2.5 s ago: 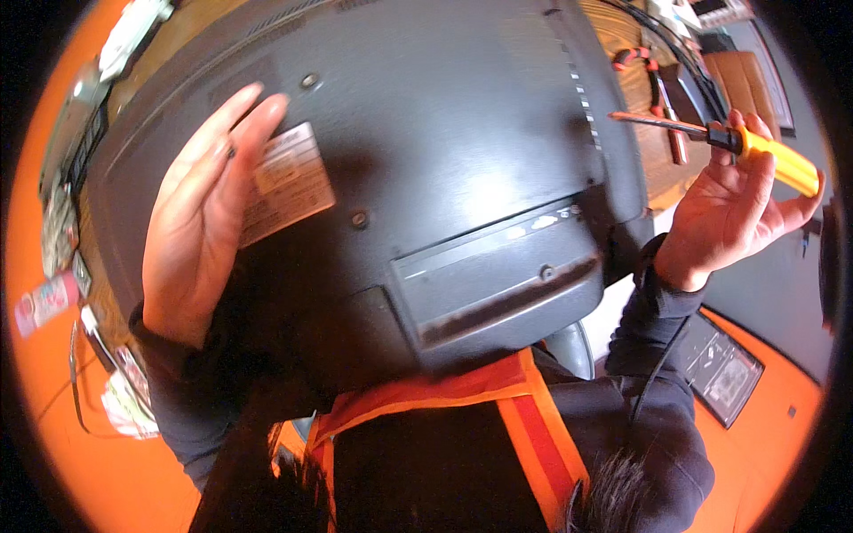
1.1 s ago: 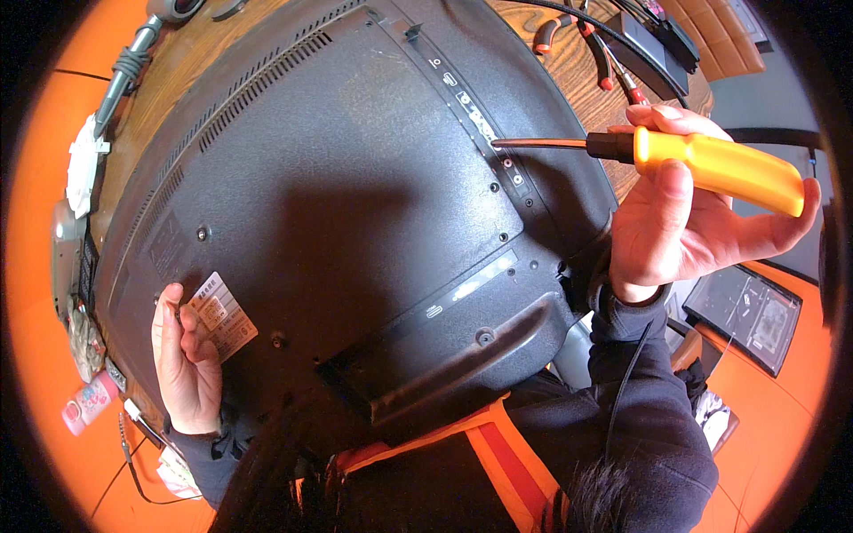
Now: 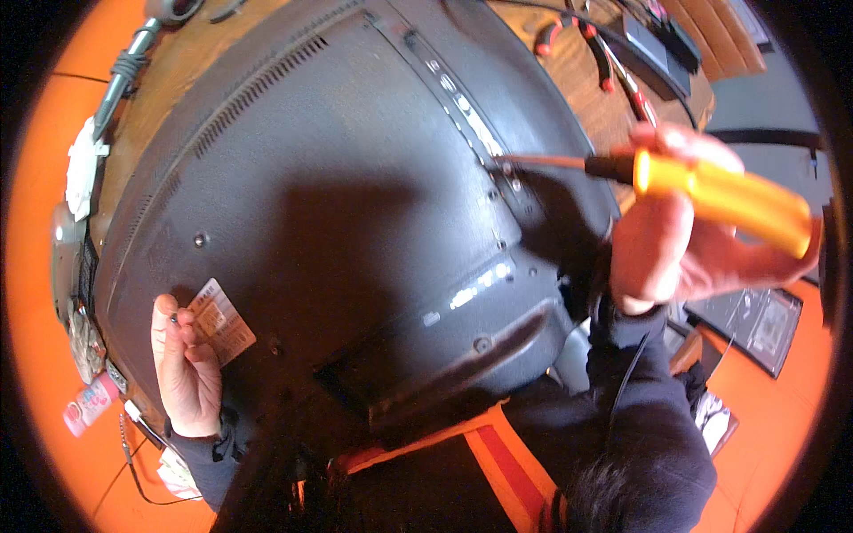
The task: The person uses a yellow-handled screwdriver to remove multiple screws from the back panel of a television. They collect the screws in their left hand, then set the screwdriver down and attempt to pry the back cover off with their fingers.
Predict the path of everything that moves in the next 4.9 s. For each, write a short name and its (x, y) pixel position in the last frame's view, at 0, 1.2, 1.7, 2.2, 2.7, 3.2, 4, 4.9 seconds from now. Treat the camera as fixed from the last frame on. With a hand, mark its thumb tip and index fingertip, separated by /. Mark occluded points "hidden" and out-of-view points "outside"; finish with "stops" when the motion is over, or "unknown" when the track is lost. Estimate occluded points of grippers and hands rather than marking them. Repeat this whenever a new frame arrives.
yellow-handled screwdriver: (666, 180) (653, 186) (650, 189) (691, 158) outside hidden (150, 470) (169, 482)
left hand: (165, 323)/(162, 292) (167, 312)/(186, 323) (159, 316)/(179, 340) (191, 280)/(216, 298) (284, 486)/(309, 455) (277, 490)/(305, 512) (286, 457)/(304, 476) (288, 444)/(309, 465)
right hand: (680, 192)/(818, 212) (657, 195)/(803, 209) (660, 203)/(805, 214) (687, 157)/(794, 169) (605, 51)/outside unknown

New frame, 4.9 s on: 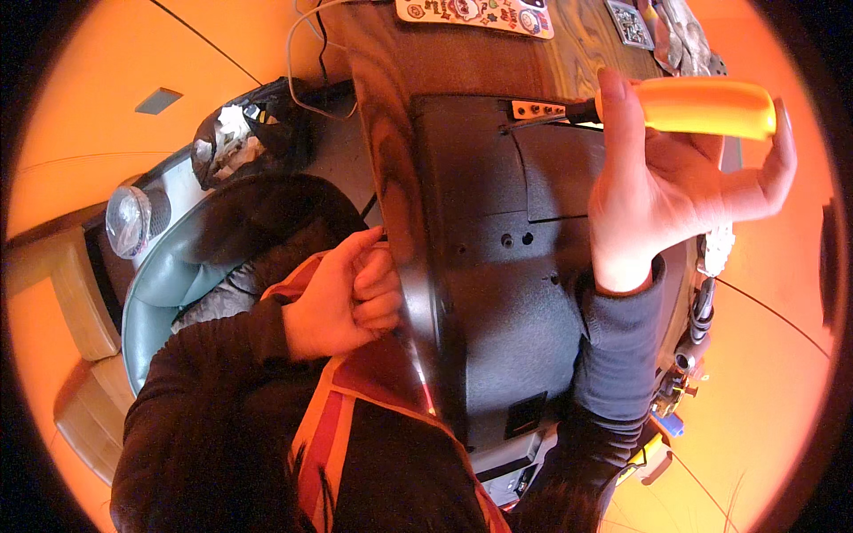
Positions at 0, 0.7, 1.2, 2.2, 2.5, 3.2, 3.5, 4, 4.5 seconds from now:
yellow-handled screwdriver: (650, 105) (658, 90) (664, 98) (636, 111) (640, 123) (624, 105) (613, 121) (621, 107) (630, 133)
left hand: (376, 226)/(351, 280) (374, 123)/(402, 181) (458, 67)/(464, 60) (405, 23)/(431, 26) (430, 38)/(449, 39) (531, 123)/(526, 111) (533, 128)/(530, 116) (543, 124)/(537, 112) (537, 128)/(538, 119)
right hand: (614, 74)/(783, 113) (622, 59)/(749, 85) (637, 67)/(758, 103) (667, 90)/(768, 120) (692, 107)/(775, 122) (683, 13)/(701, 49) outside/(670, 39) (648, 56)/(646, 22) (662, 105)/(680, 80)

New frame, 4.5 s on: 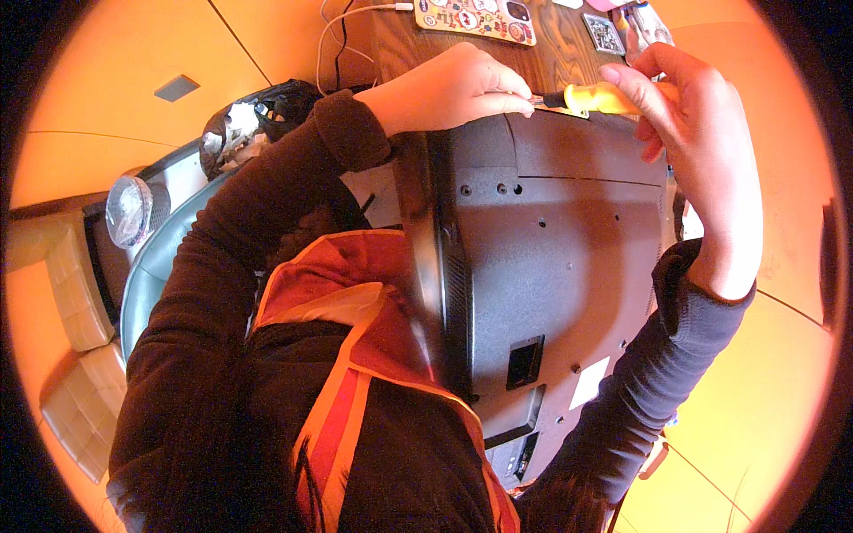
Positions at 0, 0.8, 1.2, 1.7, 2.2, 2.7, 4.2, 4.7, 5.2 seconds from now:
yellow-handled screwdriver: (586, 97) (582, 82) (585, 83) (580, 77) (585, 70) (591, 77) (633, 85) (635, 89) (648, 187)
left hand: (522, 111)/(523, 107) (519, 109)/(519, 108) (518, 103)/(517, 99) (520, 108)/(515, 103) (524, 105)/(511, 99) (518, 105)/(516, 106) (494, 103)/(489, 87) (439, 22)/(417, 46) (432, 334)/(403, 347)
right hand: (605, 73)/(620, 58) (612, 68)/(619, 50) (614, 65)/(622, 40) (619, 55)/(618, 19) (625, 72)/(658, 17) (604, 66)/(678, 37) (650, 89)/(676, 97) (649, 98)/(674, 103) (682, 212)/(679, 172)

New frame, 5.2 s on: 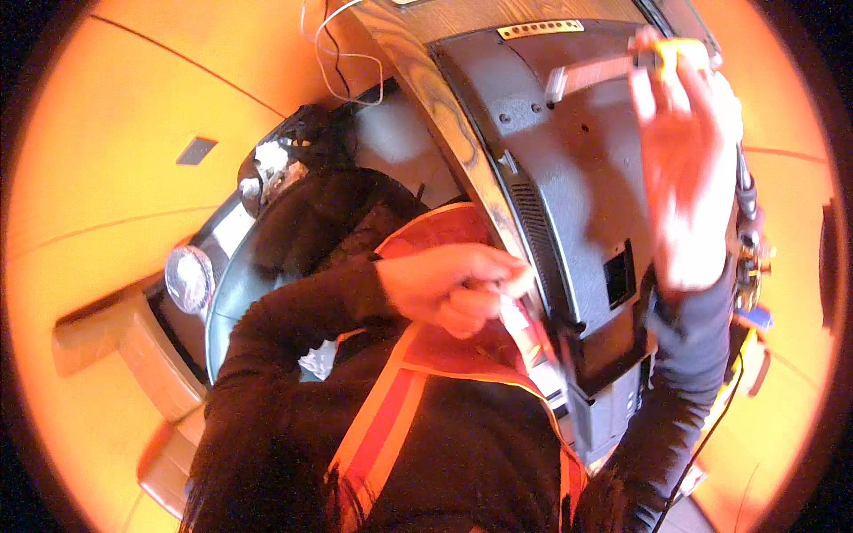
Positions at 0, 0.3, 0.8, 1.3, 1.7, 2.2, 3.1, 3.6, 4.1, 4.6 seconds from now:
yellow-handled screwdriver: (656, 60) (542, 367) (446, 396) (455, 389) (580, 375) (614, 337) (604, 355) (578, 371) (621, 337) (622, 334)
left hand: (519, 268)/(495, 291) (506, 358)/(486, 365) (456, 355)/(434, 362) (476, 321)/(455, 335) (480, 285)/(465, 304) (482, 290)/(467, 306) (485, 293)/(467, 307) (503, 257)/(499, 293) (500, 273)/(496, 299) (502, 274)/(534, 294)
right hand: (694, 69)/(675, 38) (557, 390)/(648, 319) (432, 386)/(465, 418) (436, 388)/(473, 395) (554, 369)/(619, 419) (607, 312)/(675, 400) (614, 360)/(673, 393) (603, 350)/(685, 357) (638, 340)/(703, 364) (642, 340)/(708, 368)

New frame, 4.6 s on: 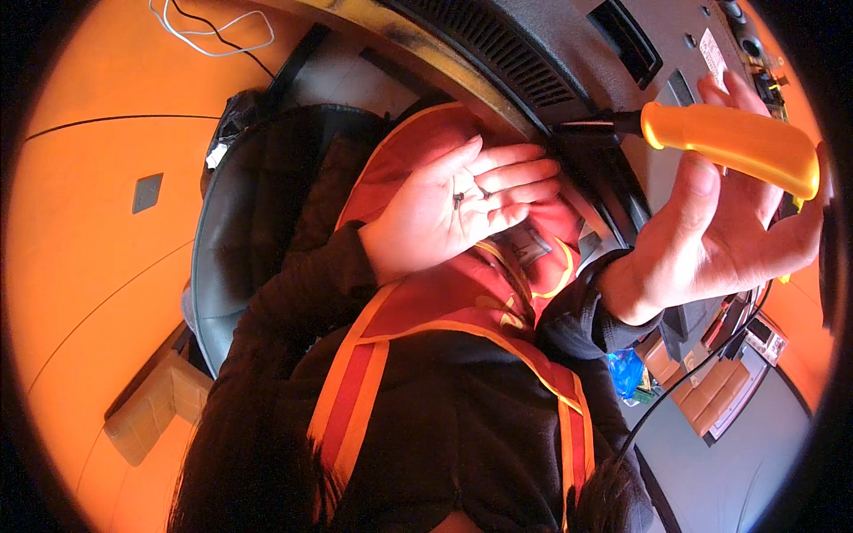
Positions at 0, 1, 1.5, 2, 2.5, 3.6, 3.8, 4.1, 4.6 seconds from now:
yellow-handled screwdriver: (682, 129) (688, 115) (688, 122) (692, 122) (668, 120) (680, 106) (674, 117) (680, 117) (682, 136)
small black screws: (467, 197) (469, 156) (466, 159) (468, 159) (488, 165) (494, 155) stops
left hand: (473, 135)/(532, 148) (481, 119)/(516, 148) (481, 129)/(513, 151) (485, 133)/(518, 147) (495, 132)/(529, 150) (525, 108)/(566, 179) (536, 108)/(563, 178) (536, 114)/(566, 175) (530, 114)/(562, 177)

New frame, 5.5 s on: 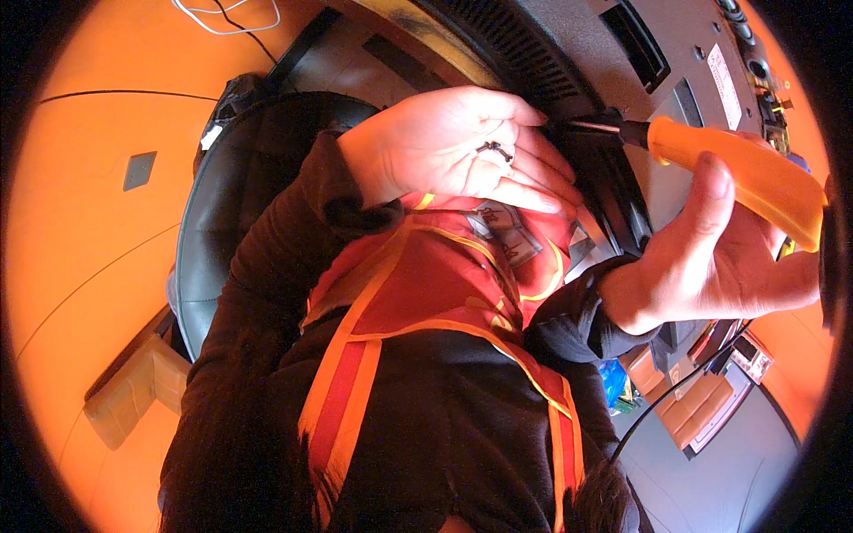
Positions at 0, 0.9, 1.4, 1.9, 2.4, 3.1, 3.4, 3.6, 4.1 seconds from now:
yellow-handled screwdriver: (686, 147) (687, 188) (698, 369) (646, 372) (679, 330) (700, 309) (701, 319) stops
small black screws: (494, 149) (497, 158) (459, 241) (495, 270) (487, 268) hidden hidden hidden hidden
left hand: (536, 118)/(559, 178) (547, 132)/(570, 183) (498, 213)/(499, 270) (514, 300)/(530, 305) (516, 265)/(530, 290) (558, 307)/(497, 343) outside outside outside

